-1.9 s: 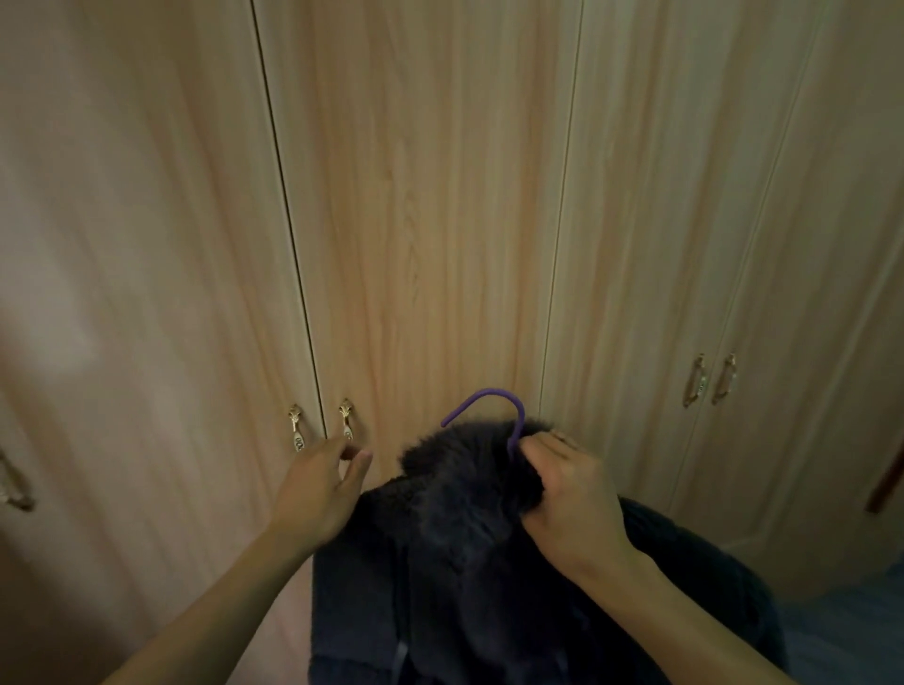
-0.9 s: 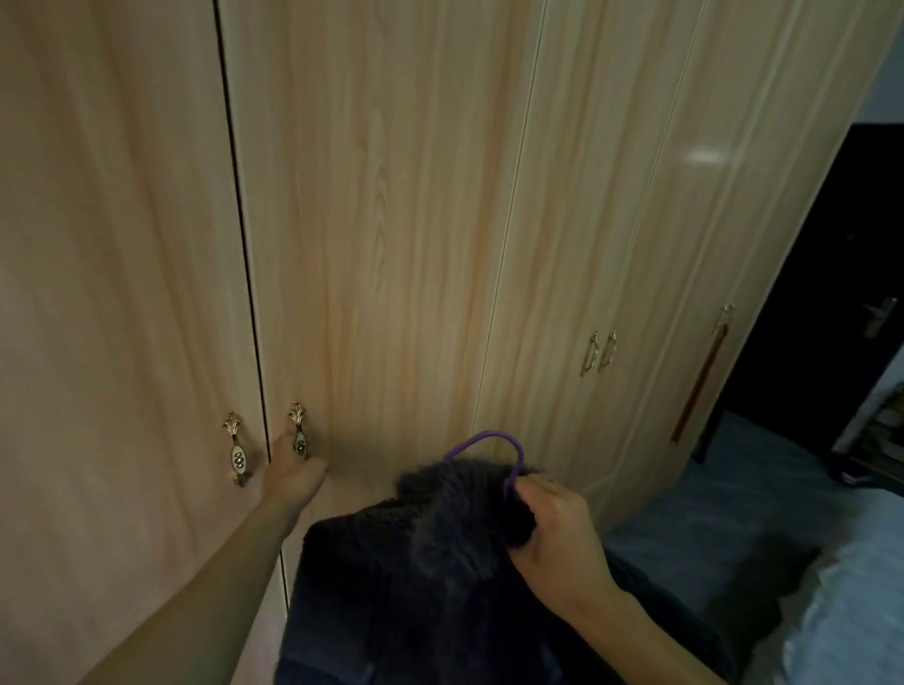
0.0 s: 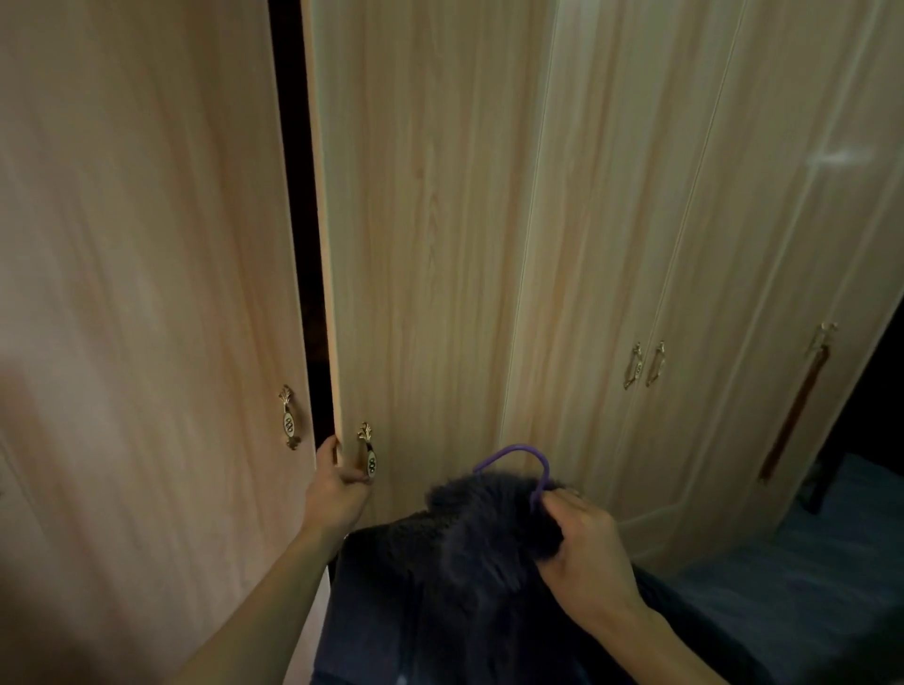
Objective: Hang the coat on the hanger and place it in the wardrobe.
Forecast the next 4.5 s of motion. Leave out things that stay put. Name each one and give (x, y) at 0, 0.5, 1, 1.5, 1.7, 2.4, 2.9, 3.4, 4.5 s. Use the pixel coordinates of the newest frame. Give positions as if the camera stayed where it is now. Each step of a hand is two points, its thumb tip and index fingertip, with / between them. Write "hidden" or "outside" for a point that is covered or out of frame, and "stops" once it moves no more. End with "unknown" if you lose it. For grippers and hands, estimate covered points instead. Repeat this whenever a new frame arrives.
dark fur-collared coat: (473, 600) (501, 637) outside outside outside (607, 676) (342, 553) (183, 514) (275, 421)
purple hanger: (545, 468) (567, 501) (644, 552) (830, 615) (839, 609) (646, 492) (324, 361) (146, 380) (152, 358)
wooden wardrobe door: (428, 261) (461, 280) (570, 300) (610, 270) (596, 264) (602, 282) (602, 282) (602, 282) hidden
wooden wardrobe door: (155, 297) (155, 297) (155, 297) (155, 297) (155, 297) (155, 297) (155, 297) (155, 297) (169, 213)
left hand: (371, 478)/(355, 448) (407, 512)/(405, 485) (509, 552)/(543, 522) (662, 539)/(681, 497) (698, 537)/(717, 525) (575, 601)/(580, 552) (301, 470)/(314, 418) (118, 472)/(136, 425) (187, 424)/(196, 376)
right hand: (530, 550)/(523, 519) (565, 594)/(551, 562) (634, 651)/(631, 615) outside/(802, 681) outside/(803, 668) (634, 576)/(628, 549) (321, 461)/(343, 396) (188, 434)/(213, 385) (281, 324)/(286, 297)

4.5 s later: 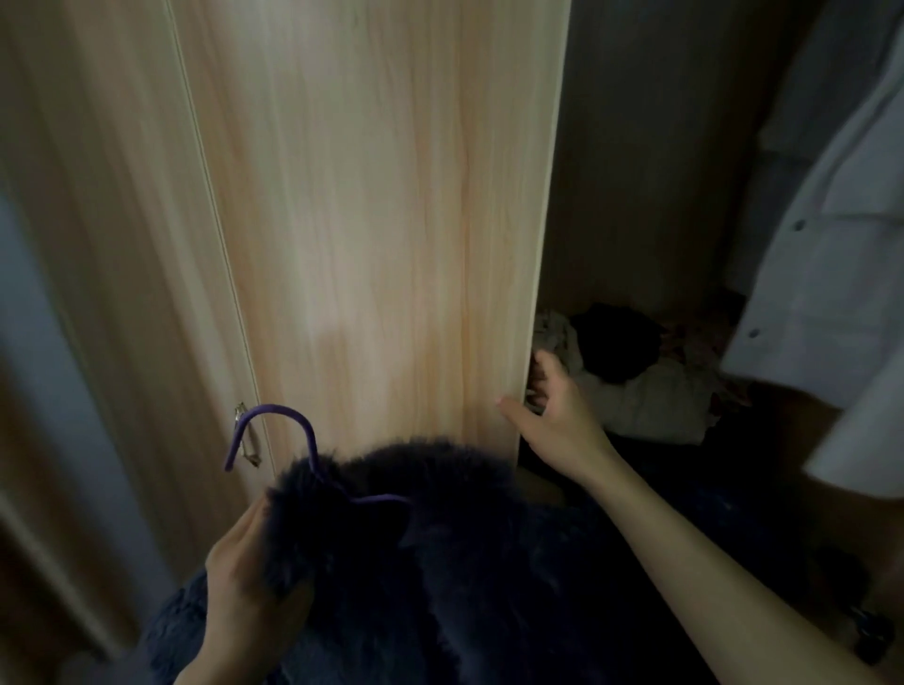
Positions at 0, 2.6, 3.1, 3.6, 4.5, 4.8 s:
dark fur-collared coat: (424, 579) outside outside outside outside outside
purple hanger: (309, 435) outside outside outside outside outside
left hand: (328, 529)/(338, 484) outside unknown
right hand: (493, 398)/(513, 355) outside outside outside outside outside

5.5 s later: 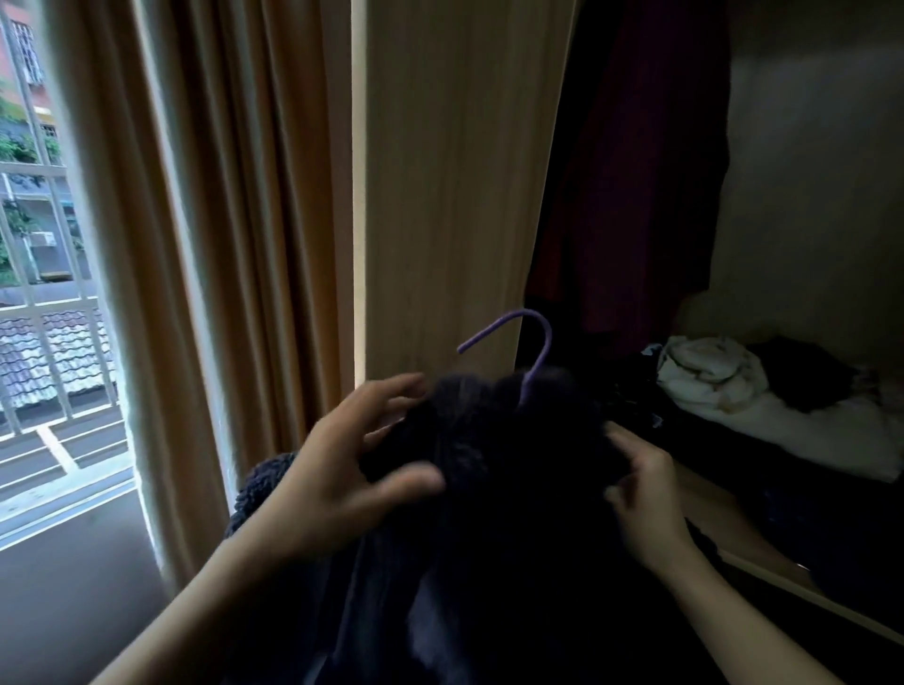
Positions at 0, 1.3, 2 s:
dark fur-collared coat: (494, 544) (482, 542) (485, 513)
left hand: (443, 462)/(429, 384) (418, 468)/(423, 505) (422, 438)/(441, 403)
right hand: (605, 494)/(564, 414) (580, 464)/(557, 456) (597, 433)/(568, 434)

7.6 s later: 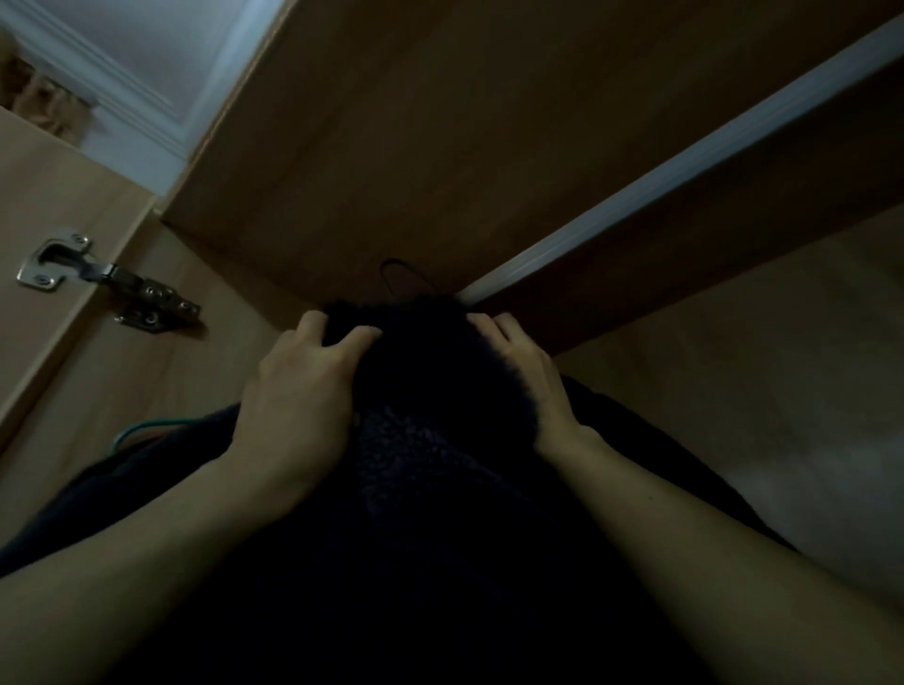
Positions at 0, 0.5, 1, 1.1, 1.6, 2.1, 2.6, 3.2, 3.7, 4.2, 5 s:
dark fur-collared coat: (431, 516) (454, 567) (491, 646) outside outside outside outside outside outside hidden hidden
purple hanger: (410, 271) (427, 291) (445, 314) stops

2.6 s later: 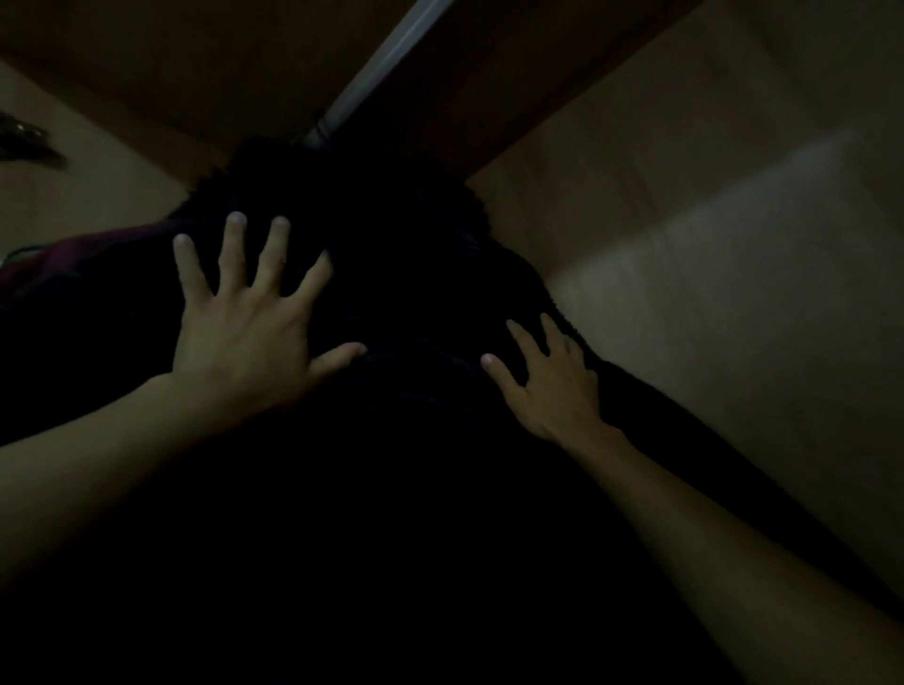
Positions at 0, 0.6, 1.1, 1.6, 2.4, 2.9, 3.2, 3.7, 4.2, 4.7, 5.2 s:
dark fur-collared coat: (395, 466) (362, 484) (348, 494) hidden hidden hidden hidden hidden hidden hidden hidden
left hand: (362, 342)/(324, 253) (368, 374)/(323, 242) (346, 374)/(286, 208) (314, 356)/(251, 168) outside unknown
right hand: (486, 358)/(512, 320) (471, 403)/(495, 334) (502, 375)/(522, 304) (491, 379)/(522, 294) (69, 621)/(340, 317) unknown

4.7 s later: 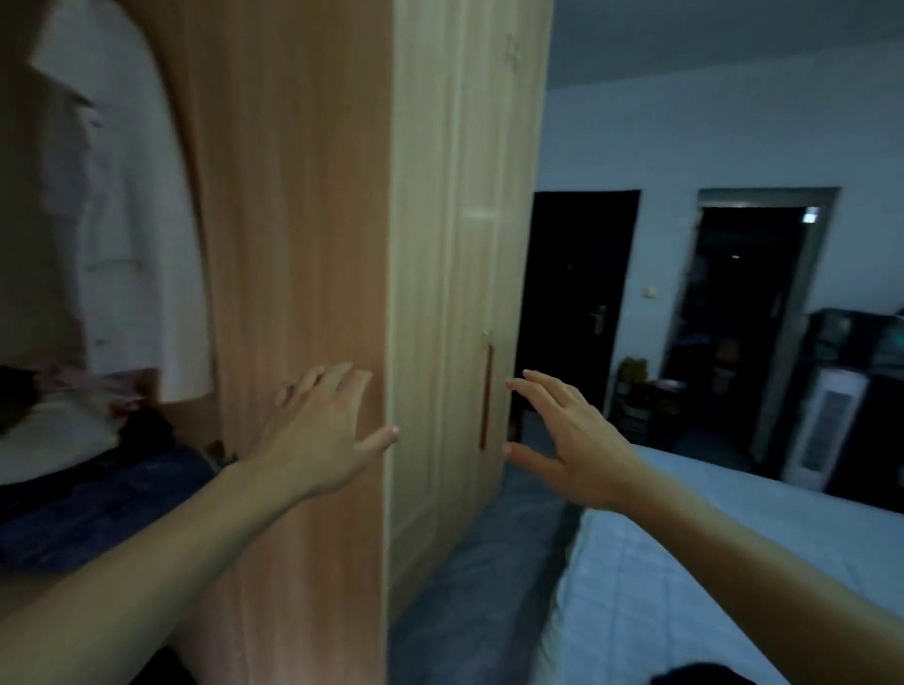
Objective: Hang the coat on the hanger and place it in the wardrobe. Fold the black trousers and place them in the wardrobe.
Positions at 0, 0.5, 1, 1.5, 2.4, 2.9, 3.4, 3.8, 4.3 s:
black trousers: (699, 675) (699, 675) (699, 675) (699, 675) (699, 675) outside outside (809, 651) (855, 642)
left hand: (406, 424)/(369, 370) (785, 514)/(725, 456) (830, 539)/(786, 492) (766, 582)/(739, 550) outside outside outside/(769, 674) (833, 623)/(809, 597) (876, 623)/(881, 572)
right hand: (499, 443)/(510, 373) outside outside (869, 613)/(881, 581) outside outside outside/(792, 684) (811, 653)/(828, 614) outside

